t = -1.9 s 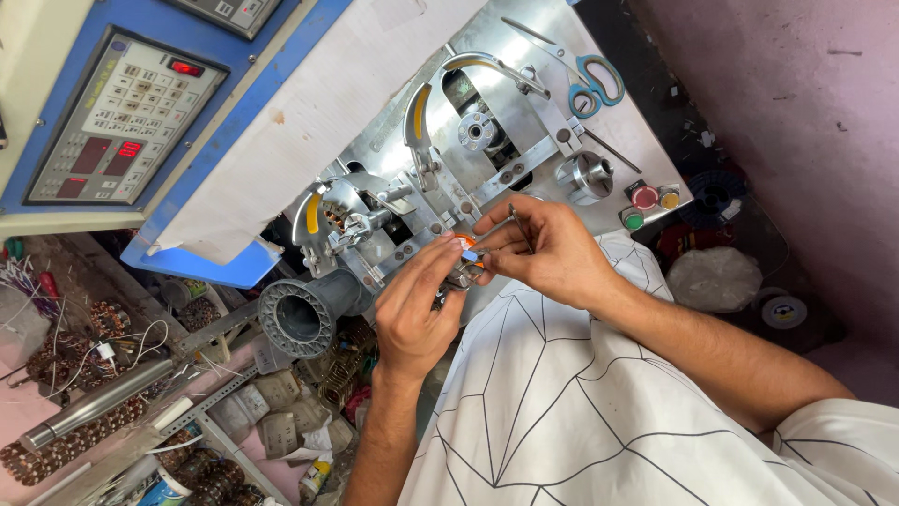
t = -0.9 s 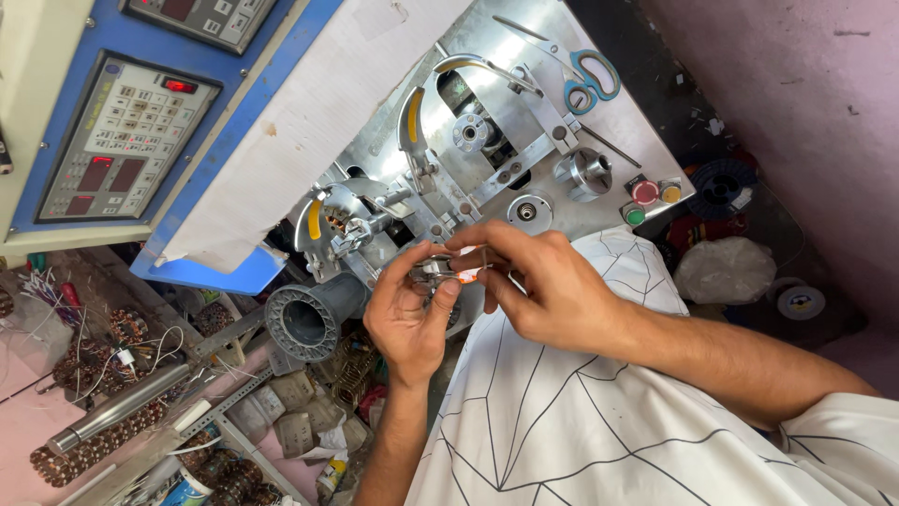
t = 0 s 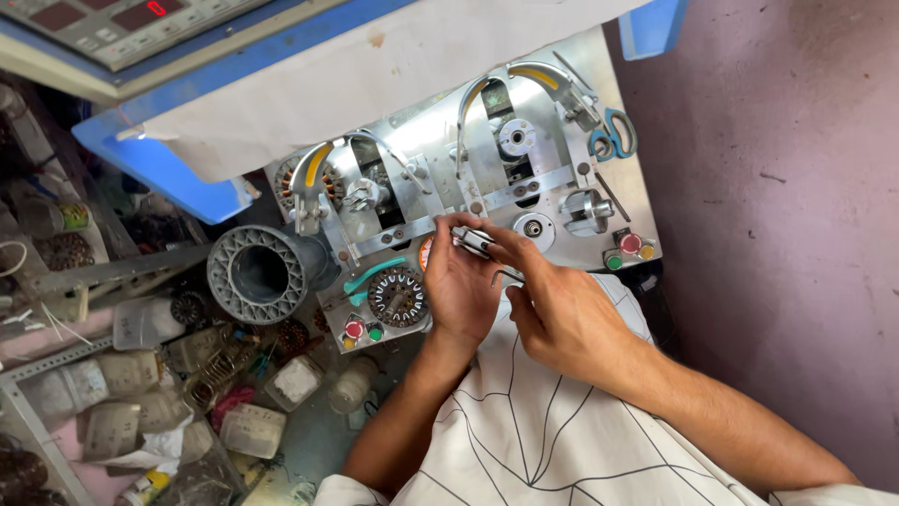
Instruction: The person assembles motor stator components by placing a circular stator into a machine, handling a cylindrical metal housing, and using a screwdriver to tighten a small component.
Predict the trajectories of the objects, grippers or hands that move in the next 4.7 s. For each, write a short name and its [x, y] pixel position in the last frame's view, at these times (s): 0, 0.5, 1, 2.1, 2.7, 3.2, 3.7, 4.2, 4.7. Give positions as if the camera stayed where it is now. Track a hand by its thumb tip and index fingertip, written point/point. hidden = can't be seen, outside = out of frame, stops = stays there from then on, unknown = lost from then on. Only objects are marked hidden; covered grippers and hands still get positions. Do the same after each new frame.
small slotted metal block: [472, 242] [450, 241] [451, 244] [470, 255] [475, 259] [493, 260] [501, 285] [470, 263] [451, 281]
L-shaped hex key: [507, 275] [561, 224] [514, 266] hidden [520, 272] [533, 280] [547, 288] [564, 298] [648, 304]
left hand: [438, 225]/[467, 226] [414, 219]/[446, 228] [416, 218]/[448, 227] [433, 228]/[466, 238] [434, 229]/[479, 242] [460, 230]/[502, 242] [458, 226]/[533, 276] [436, 239]/[482, 249] [380, 265]/[479, 276]
right hand: [519, 298]/[493, 219] [533, 240]/[528, 224] [488, 249]/[479, 243] [486, 284]/[489, 275] [500, 280]/[498, 270] [503, 292]/[496, 231] [517, 310]/[496, 259] [528, 273]/[504, 226] [585, 287]/[583, 278]

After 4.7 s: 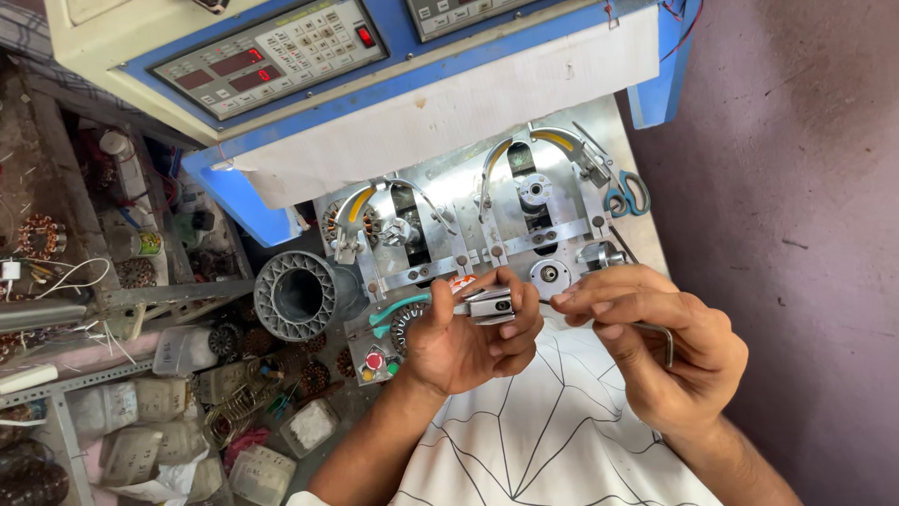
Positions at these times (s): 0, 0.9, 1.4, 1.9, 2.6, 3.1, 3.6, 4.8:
small slotted metal block: [489, 305] [517, 305] [500, 308] [517, 309] [503, 284] [504, 291] [490, 297] [476, 332]
L-shaped hex key: [660, 337] [614, 349] [629, 273] hidden hidden hidden hidden [514, 310]
left hand: [431, 283]/[513, 305] [467, 294]/[540, 301] [493, 278]/[515, 302] [508, 282]/[534, 300] [497, 260]/[507, 279] [500, 264]/[506, 284] [484, 275]/[492, 287] [465, 312]/[478, 323]
right hand: [606, 320]/[604, 310] [565, 316]/[577, 305] [642, 286]/[641, 260] [553, 320]/[541, 297] [528, 304]/[523, 286] [531, 305]/[525, 287] [517, 308]/[518, 283] [518, 319]/[529, 320]

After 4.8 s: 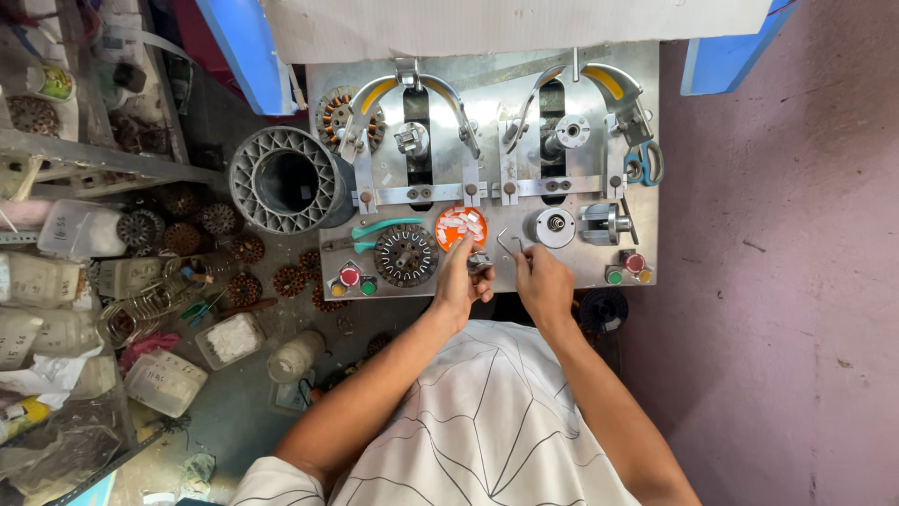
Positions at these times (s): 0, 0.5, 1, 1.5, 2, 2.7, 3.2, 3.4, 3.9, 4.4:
small slotted metal block: [478, 261] [466, 259] [495, 270] [521, 292] [462, 280] [407, 282] [403, 240] [411, 243] [623, 227] [686, 248]
circular slotted stator with shaft: [406, 254] [406, 254] [403, 252] [412, 248] [408, 278] [404, 272] [399, 211] [400, 214] [403, 231] [402, 225]
left hand: [470, 239]/[480, 252] [480, 256]/[475, 263] [418, 279]/[373, 231] [425, 245]/[408, 229] [389, 261]/[393, 240] [365, 243]/[375, 232] [378, 197]/[384, 189] [383, 201]/[389, 191] [403, 221]/[396, 218] [430, 234]/[406, 202]
right hand: [517, 254]/[527, 257] [492, 264]/[496, 241] [496, 288]/[496, 254] [535, 309]/[530, 256] [469, 302]/[471, 267] [413, 310]/[407, 267] [405, 263]/[395, 215] [411, 267]/[406, 219] [610, 236]/[641, 215] [670, 257]/[695, 243]

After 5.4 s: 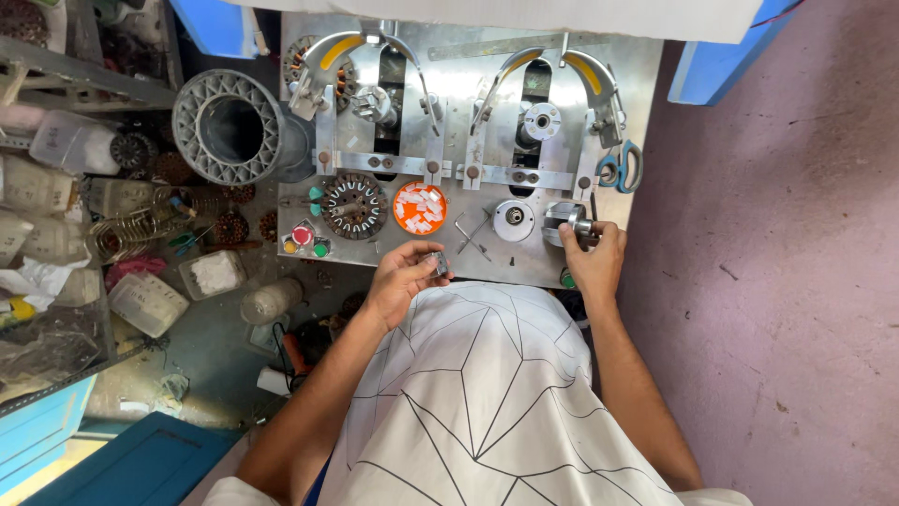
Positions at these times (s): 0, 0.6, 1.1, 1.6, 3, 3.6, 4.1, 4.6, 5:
small slotted metal block: [438, 264] hidden hidden hidden hidden [444, 194] [435, 223] hidden hidden
flanged cylindrical metal housing: [566, 225] [556, 222] [560, 224] [582, 228] [522, 228] [513, 218] [489, 227] [444, 222] [405, 249]
left hand: [432, 260]/[440, 249] [445, 247]/[443, 239] [459, 252]/[462, 250] [448, 255]/[455, 238] [521, 232]/[502, 168] [449, 213]/[456, 178] [461, 246]/[449, 191] [426, 222]/[434, 179] [388, 244]/[396, 202]
right hand: [562, 228]/[591, 227] [549, 236]/[572, 234] [560, 216]/[576, 227] [609, 227]/[590, 219] [564, 223]/[524, 210] [543, 234]/[536, 221] [490, 257]/[503, 236] [439, 276]/[469, 232] [383, 300]/[403, 255]

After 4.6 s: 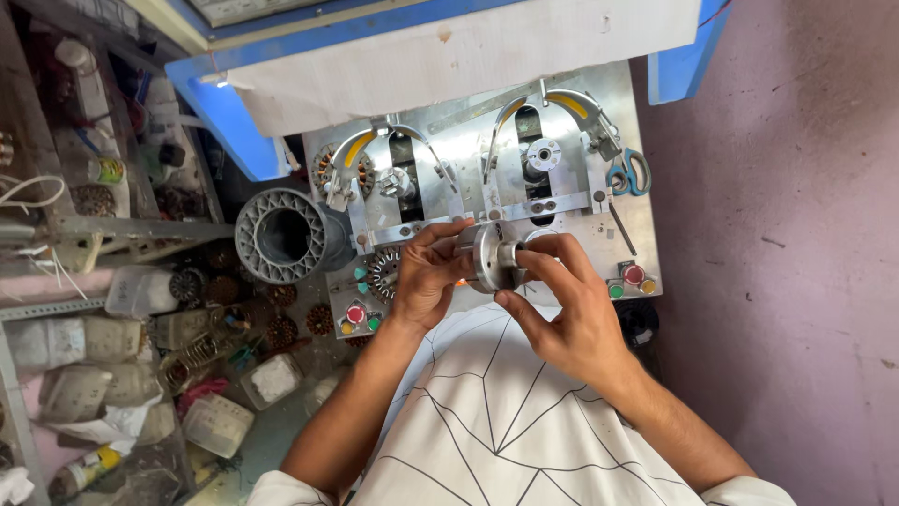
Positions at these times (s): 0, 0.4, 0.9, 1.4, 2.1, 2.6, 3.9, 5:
L-shaped hex key: [503, 274] [503, 274] [503, 274] [484, 251] [422, 327] [407, 343] [448, 355] [520, 301]
flanged cylindrical metal housing: [486, 257] [454, 290] [384, 320] [372, 327] [418, 308] [418, 309] [459, 316] [486, 303]
left hand: [470, 262]/[468, 224] [440, 289]/[438, 252] [365, 318]/[377, 285] [352, 342]/[363, 292] [393, 301]/[412, 269] [395, 305]/[422, 271] [438, 311]/[467, 279] [465, 297]/[486, 264]
right hand: [495, 302]/[512, 257] [449, 336]/[459, 290] [503, 295]/[505, 289] [485, 262]/[488, 258] [414, 325]/[403, 322] [397, 348]/[408, 323] [450, 350]/[449, 334] [482, 305]/[496, 300]

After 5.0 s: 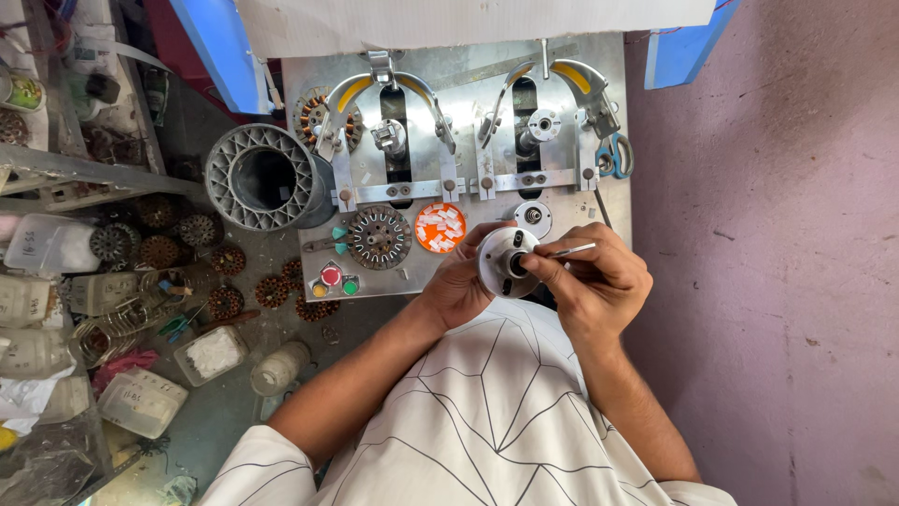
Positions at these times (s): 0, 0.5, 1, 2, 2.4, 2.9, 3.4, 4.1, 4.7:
small slotted metal block: hidden hidden hidden [493, 193] [509, 183] [506, 193] [507, 201] [534, 193] hidden
L-shaped hex key: [569, 252] hidden hidden [556, 185] [580, 169] [579, 177] [585, 187] [619, 178] [586, 206]
flanged cylindrical metal housing: [510, 261] [507, 249] [504, 230] [518, 195] [537, 185] [536, 196] [536, 204] [556, 190] [502, 259]
left hand: [490, 254]/[508, 223] [492, 236]/[515, 209] [488, 219]/[500, 189] [510, 193]/[502, 140] [528, 196]/[513, 123] [535, 199]/[510, 120] [521, 220]/[519, 193] [530, 203]/[533, 158] [509, 250]/[505, 247]
right hand: [529, 255]/[547, 249] [558, 263]/[530, 239] [549, 236]/[527, 215] [541, 200]/[544, 187] [563, 197]/[567, 192] [563, 202]/[568, 197] [563, 211]/[572, 203] [584, 198]/[593, 191] [581, 220]/[576, 210]

